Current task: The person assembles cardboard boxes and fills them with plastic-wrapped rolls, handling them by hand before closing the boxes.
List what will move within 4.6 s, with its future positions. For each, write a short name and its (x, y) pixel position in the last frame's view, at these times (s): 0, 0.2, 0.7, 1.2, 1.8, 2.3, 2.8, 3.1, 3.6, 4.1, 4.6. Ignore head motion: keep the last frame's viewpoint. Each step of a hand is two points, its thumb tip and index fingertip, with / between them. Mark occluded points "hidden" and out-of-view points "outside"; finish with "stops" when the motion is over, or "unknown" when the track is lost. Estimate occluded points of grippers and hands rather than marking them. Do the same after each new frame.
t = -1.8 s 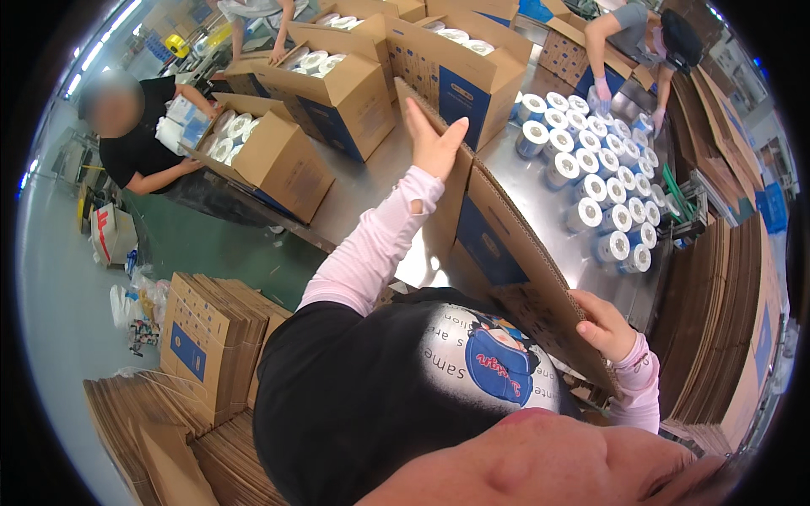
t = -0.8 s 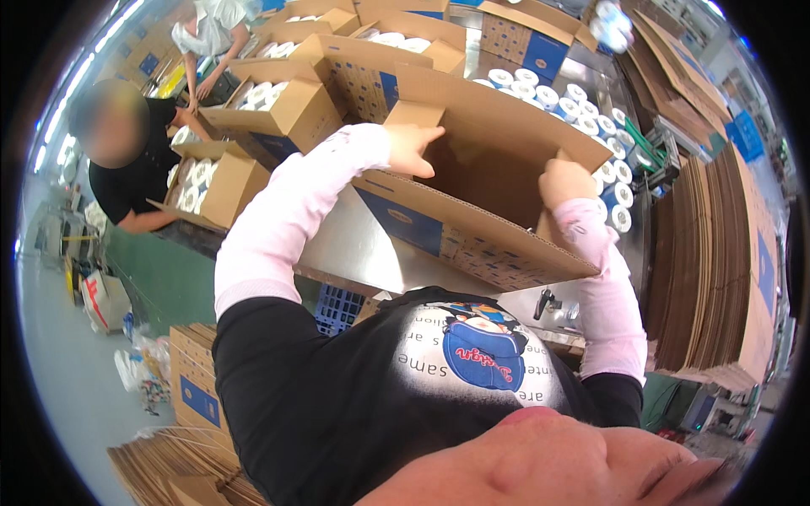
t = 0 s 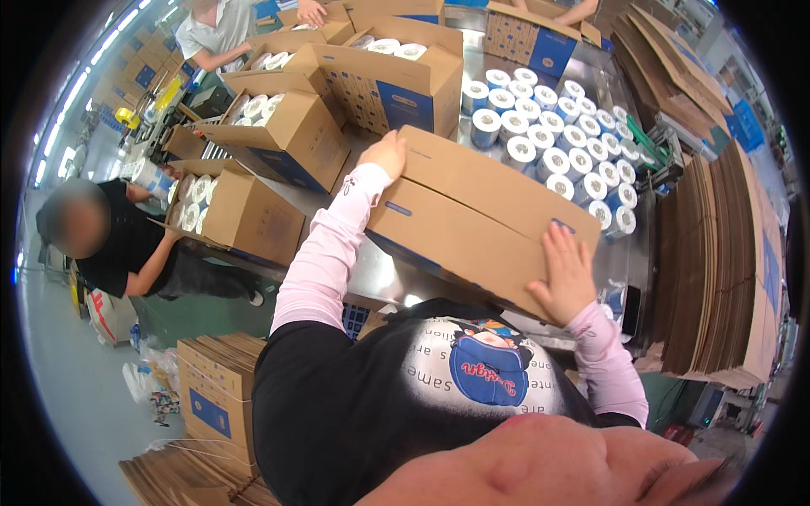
brown cardboard box with blue print: (478, 221) (531, 230) (482, 223) (516, 223) (557, 270) (491, 246) (506, 257) (514, 254) (501, 272) (506, 275) (512, 263)
left hand: (402, 137)/(394, 128) (435, 177)/(436, 170) (406, 169)/(429, 162) (519, 282)/(526, 263) (464, 222)/(460, 214) (369, 203)/(372, 203) (411, 216)/(414, 191) (460, 180)/(447, 179) (470, 179)/(460, 160) (374, 254)/(378, 255) (377, 213)/(389, 219)
right hand: (539, 276)/(554, 229) (632, 254)/(636, 236) (600, 279)/(593, 273) (602, 235)/(614, 190) (649, 275)/(647, 260) (605, 257)/(605, 246) (605, 262)/(613, 245) (605, 211)/(607, 217) (559, 234)/(566, 222) (590, 254)/(592, 248) (591, 255)/(592, 250)

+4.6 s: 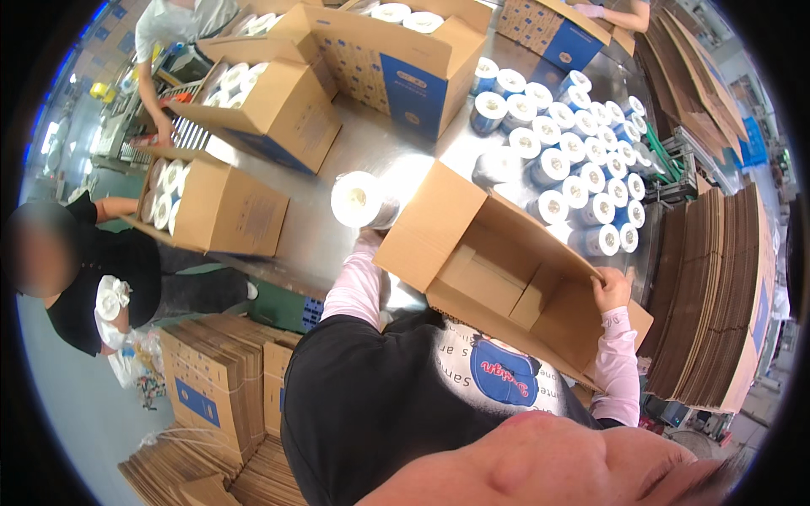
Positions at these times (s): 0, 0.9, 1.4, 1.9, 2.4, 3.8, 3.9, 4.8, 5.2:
brown cardboard box with blue print: (513, 272) (459, 272) (451, 259) stops
blue-and-white wrapped roll: (364, 201) (523, 119) stops
pair of blue-and-white wrapped rolls: hidden hidden hidden (487, 182) (569, 151) (466, 271) stops
pair of blue-and-white wrapped rolls: hidden hidden (598, 213) (561, 212) (599, 208) (503, 279) stops
pair of blue-and-white wrapped rolls: hidden hidden hidden hidden hidden (453, 170) (462, 156) (475, 136) (392, 269)
pair of blue-and-white wrapped rolls: hidden hidden hidden hidden hidden (565, 160) (559, 163) (629, 189) (447, 280)
left hand: (370, 203)/(383, 207) (441, 155)/(448, 139) (510, 229)/(519, 204) (494, 187)/(494, 178) (560, 163)/(571, 154) (450, 192)/(450, 179) (458, 172)/(463, 158) (474, 139)/(492, 122) (389, 285)/(399, 272)
right hand: (596, 277)/(598, 272) (531, 239)/(533, 237) (565, 244)/(568, 231) (552, 223)/(557, 208) (619, 222)/(614, 214) (570, 192)/(567, 182) (564, 175)/(559, 162) (643, 209)/(643, 193) (453, 278)/(444, 261)

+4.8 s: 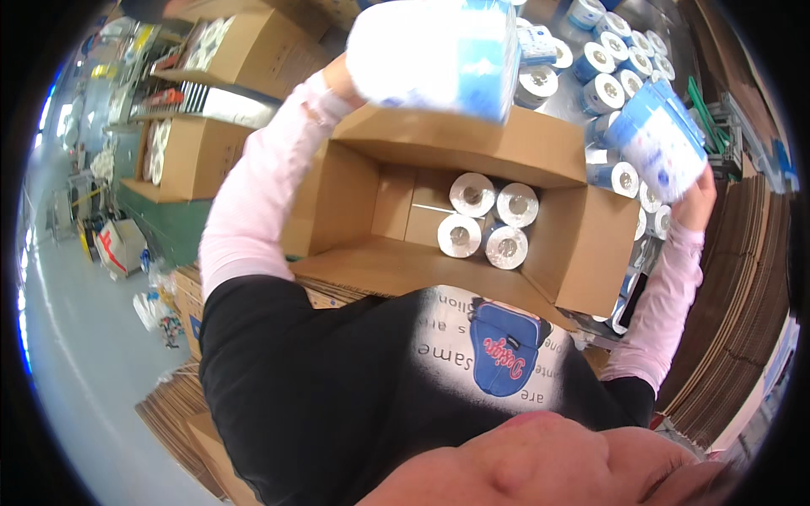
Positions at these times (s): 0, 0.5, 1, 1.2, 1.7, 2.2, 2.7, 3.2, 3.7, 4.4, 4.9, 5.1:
blue-and-white wrapped roll: (535, 46) (535, 46) (535, 46) (535, 46) (521, 45) (491, 40) (503, 50) hidden hidden hidden hidden hidden
pair of blue-and-white wrapped rolls: (433, 57) (342, 216) (357, 196) (359, 202) (365, 174) (365, 174) (365, 174) (365, 174) (365, 174) hidden hidden hidden
pair of blue-and-white wrapped rolls: (658, 139) (412, 228) (412, 209) (408, 209) (408, 209) (408, 209) (408, 209) hidden hidden hidden hidden hidden
pair of blue-and-white wrapped rolls: hidden hidden hidden hidden hidden hidden hidden (553, 128) (549, 128) (372, 200) (348, 200) (346, 182)
pair of blue-and-white wrapped rolls: hidden hidden hidden hidden (616, 138) (597, 142) (576, 224) (581, 229) (578, 229) (546, 201) (401, 205) (401, 205)
left hand: (423, 59)/(453, 38) (337, 235)/(349, 219) (358, 207)/(361, 198) (372, 215)/(381, 199) (518, 46)/(482, 26) (517, 62)/(514, 51) (534, 87)/(523, 73) (574, 138)/(551, 114) (560, 141)/(556, 125) (345, 197)/(361, 177) (374, 175)/(388, 159) (460, 106)/(467, 97)
right hand: (674, 169)/(676, 148) (418, 226)/(409, 206) (414, 221)/(409, 207) (442, 207)/(427, 182) (562, 182)/(566, 166) (585, 147)/(590, 133) (541, 226)/(548, 220) (543, 229)/(556, 219) (544, 225)/(555, 218) (584, 205)/(558, 166) (486, 194)/(481, 171) (549, 212)/(567, 183)

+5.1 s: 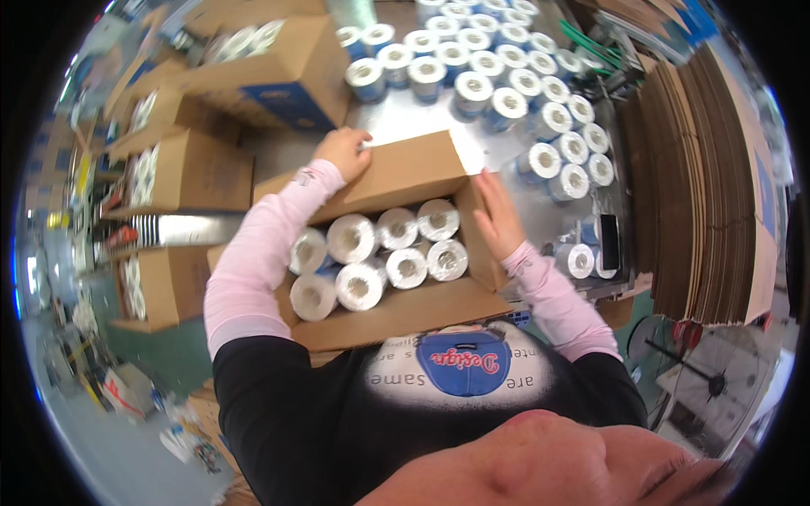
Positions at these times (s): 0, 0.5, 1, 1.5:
pair of blue-and-white wrapped rolls: (489, 100) (483, 103) (477, 99) (420, 266)
pair of blue-and-white wrapped rolls: (548, 154) (554, 153) (514, 186) (509, 228)
left hand: (366, 157)/(369, 146) (501, 113)/(480, 99) (461, 104)/(449, 92) (392, 266)/(397, 248)
right hand: (477, 210)/(480, 178) (538, 162)/(547, 148) (481, 202)/(491, 189) (519, 208)/(496, 180)

